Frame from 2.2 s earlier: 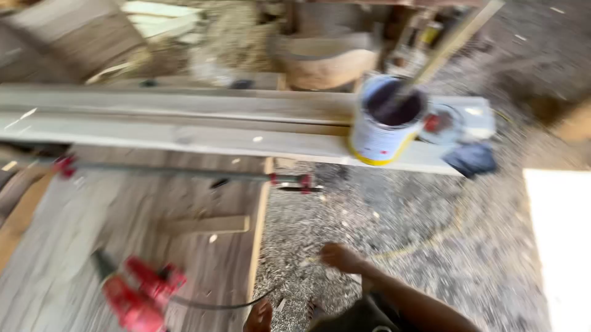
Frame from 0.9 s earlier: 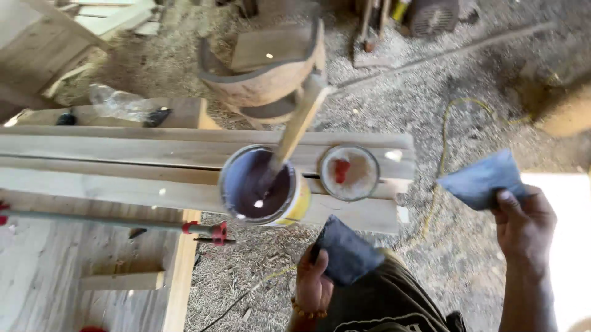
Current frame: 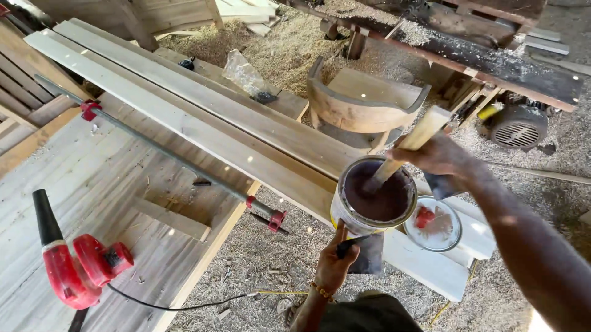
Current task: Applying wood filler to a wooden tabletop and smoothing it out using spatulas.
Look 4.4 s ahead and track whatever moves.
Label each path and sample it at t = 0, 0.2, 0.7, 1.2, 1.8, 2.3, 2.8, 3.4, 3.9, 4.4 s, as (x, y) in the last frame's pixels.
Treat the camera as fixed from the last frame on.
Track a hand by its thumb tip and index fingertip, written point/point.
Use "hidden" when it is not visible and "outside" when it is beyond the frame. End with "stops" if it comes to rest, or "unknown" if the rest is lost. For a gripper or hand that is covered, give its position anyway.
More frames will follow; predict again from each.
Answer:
dark square metal spatula: (366, 254) (364, 253) (324, 242) (350, 190) (363, 191) (419, 188) (492, 218) (510, 269) (531, 248) (496, 258)
blue-grey metal spatula: (443, 184) (453, 184) (479, 181) outside (477, 194) (478, 285) (515, 284) outside outside (576, 286)
wooden stirring stick: (408, 148) (425, 141) (442, 134) (487, 78) (461, 109) (454, 182) stops
left hand: (355, 247)/(346, 224) (355, 243)/(342, 221) (311, 221)/(327, 209) (337, 187)/(332, 178) (345, 186)/(346, 174) (404, 212)/(414, 193) (439, 217)/(439, 183) (494, 243)/(523, 252) (513, 225)/(545, 229) (453, 232)/(469, 224)
right hand: (396, 151)/(408, 148) (408, 142)/(407, 143) (428, 116)/(432, 136) (502, 41)/(523, 43) (426, 120)/(441, 127) (476, 243)/(453, 247) (544, 316)/(528, 293) (560, 290)/outside (586, 296)/outside (543, 301)/(547, 278)

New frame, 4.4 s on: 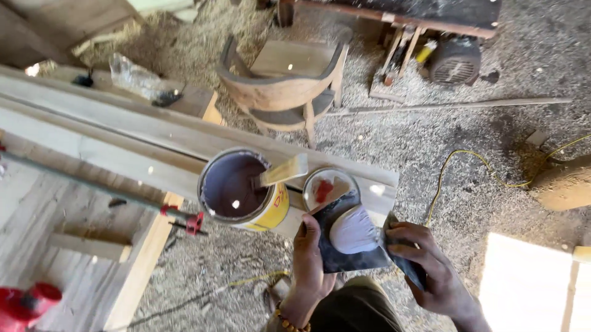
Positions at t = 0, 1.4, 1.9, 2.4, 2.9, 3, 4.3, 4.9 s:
dark square metal spatula: (349, 235) (294, 264) (298, 302) outside outside outside outside outside
blue-grey metal spatula: (404, 254) (341, 212) outside outside outside outside outside outside
left hand: (301, 219)/(327, 204) (260, 261)/(281, 248) (265, 276)/(298, 267) outside outside outside outside outside
right hand: (400, 267)/(389, 248) (354, 221)/(336, 203) outside outside outside outside outside outside

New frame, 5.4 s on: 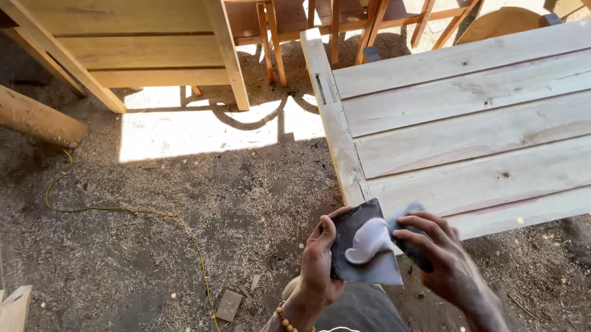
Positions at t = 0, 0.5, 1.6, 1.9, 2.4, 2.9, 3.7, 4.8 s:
dark square metal spatula: (365, 243) (359, 241) (365, 244) (370, 248) (371, 246) (381, 239) (367, 245) (362, 253)
blue-grey metal spatula: (410, 235) (396, 268) (407, 265) (425, 249) (415, 252) (398, 260) (417, 243) (383, 272)
left hand: (319, 216)/(345, 206) (331, 225)/(350, 209) (316, 220)/(338, 203) (332, 227)/(357, 215) (326, 231)/(351, 212) (364, 254)/(373, 223) (328, 224)/(351, 212) (342, 260)/(352, 232)
right hand: (415, 262)/(401, 237) (405, 290)/(381, 271) (406, 279)/(407, 267) (441, 275)/(414, 245) (415, 271)/(410, 259) (404, 295)/(372, 273) (430, 269)/(407, 245) (389, 304)/(360, 287)

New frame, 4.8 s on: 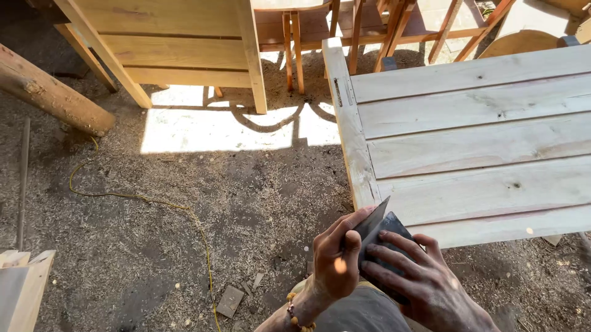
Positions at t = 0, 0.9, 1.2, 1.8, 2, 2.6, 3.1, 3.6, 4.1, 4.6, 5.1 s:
dark square metal spatula: (371, 223) (370, 236) (368, 235) (367, 219) (320, 212) (356, 231) (361, 233) (359, 217) (358, 241) (353, 238) (367, 211)
blue-grey metal spatula: (388, 251) (413, 232) (409, 241) (385, 251) (393, 254) (409, 229) (416, 228) (379, 246) (414, 225) (396, 263) (393, 223)
left hand: (352, 225)/(364, 206) (342, 219)/(358, 206) (327, 212)/(350, 200) (347, 225)/(359, 203) (301, 211)/(317, 192) (329, 218)/(347, 204) (323, 215)/(348, 204) (337, 224)/(350, 202) (314, 217)/(342, 206) (318, 216)/(340, 199) (349, 219)/(364, 202)
right hand: (391, 283)/(365, 259) (413, 274)/(390, 245) (409, 257)/(407, 238) (391, 282)/(363, 259) (394, 282)/(376, 262) (407, 267)/(383, 245) (413, 249)/(402, 227) (386, 281)/(359, 258) (420, 255)/(402, 232) (392, 282)/(376, 259) (400, 252)/(383, 227)

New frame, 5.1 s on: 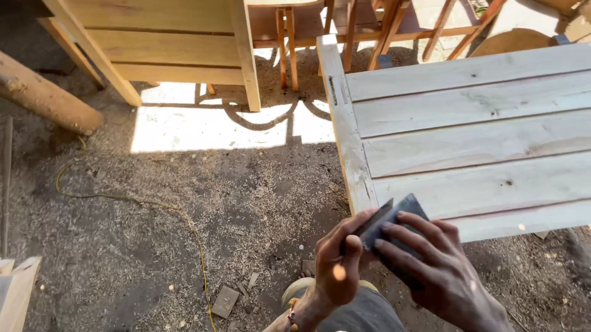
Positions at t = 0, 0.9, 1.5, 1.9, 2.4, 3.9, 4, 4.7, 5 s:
dark square metal spatula: (373, 221) (362, 233) (366, 231) (368, 209) (336, 203) (466, 168) (487, 178) (518, 186) (500, 162)
blue-grey metal spatula: (399, 232) (428, 226) (405, 237) (388, 226) (401, 243) (472, 192) (494, 200) (560, 160) (527, 159)
left hand: (355, 230)/(370, 211) (321, 208)/(348, 200) (325, 203)/(350, 193) (356, 219)/(365, 197) (305, 200)/(322, 178) (462, 181)/(454, 167) (477, 179)/(466, 163) (475, 178)/(487, 164) (481, 169)/(480, 154)
right hand: (405, 262)/(389, 237) (426, 255)/(411, 231) (409, 254)/(401, 238) (392, 255)/(375, 232) (397, 270)/(380, 250) (489, 229)/(464, 213) (507, 226)/(481, 214) (563, 174)/(559, 161) (541, 187)/(528, 175)

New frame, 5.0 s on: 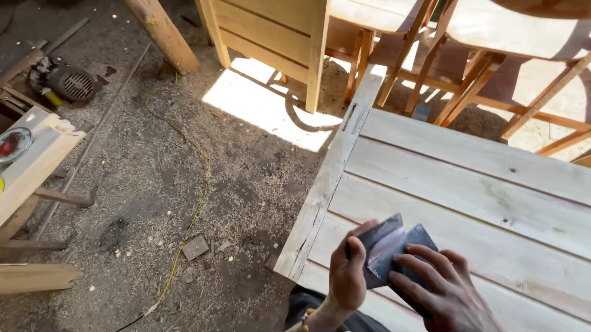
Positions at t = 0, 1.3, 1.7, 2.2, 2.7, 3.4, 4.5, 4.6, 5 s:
dark square metal spatula: (380, 249) (383, 255) (382, 259) (386, 259) (398, 229) (395, 256) (400, 229) (397, 233) (376, 241)
blue-grey metal spatula: (413, 263) (422, 275) (425, 268) (429, 265) (410, 260) (450, 246) (415, 258) (410, 268) (418, 268)
left hand: (353, 243)/(373, 231) (340, 223)/(364, 213) (351, 235)/(376, 230) (346, 227)/(372, 220) (380, 230)/(392, 216) (354, 223)/(384, 220) (382, 240)/(396, 219) (377, 237)/(392, 218) (335, 212)/(358, 202)
right hand: (413, 301)/(396, 277) (414, 295)/(419, 278) (439, 296)/(415, 271) (427, 269)/(425, 252) (408, 288)/(384, 265) (450, 270)/(445, 251) (412, 293)/(394, 266) (403, 299)/(386, 273) (408, 277)/(411, 263)

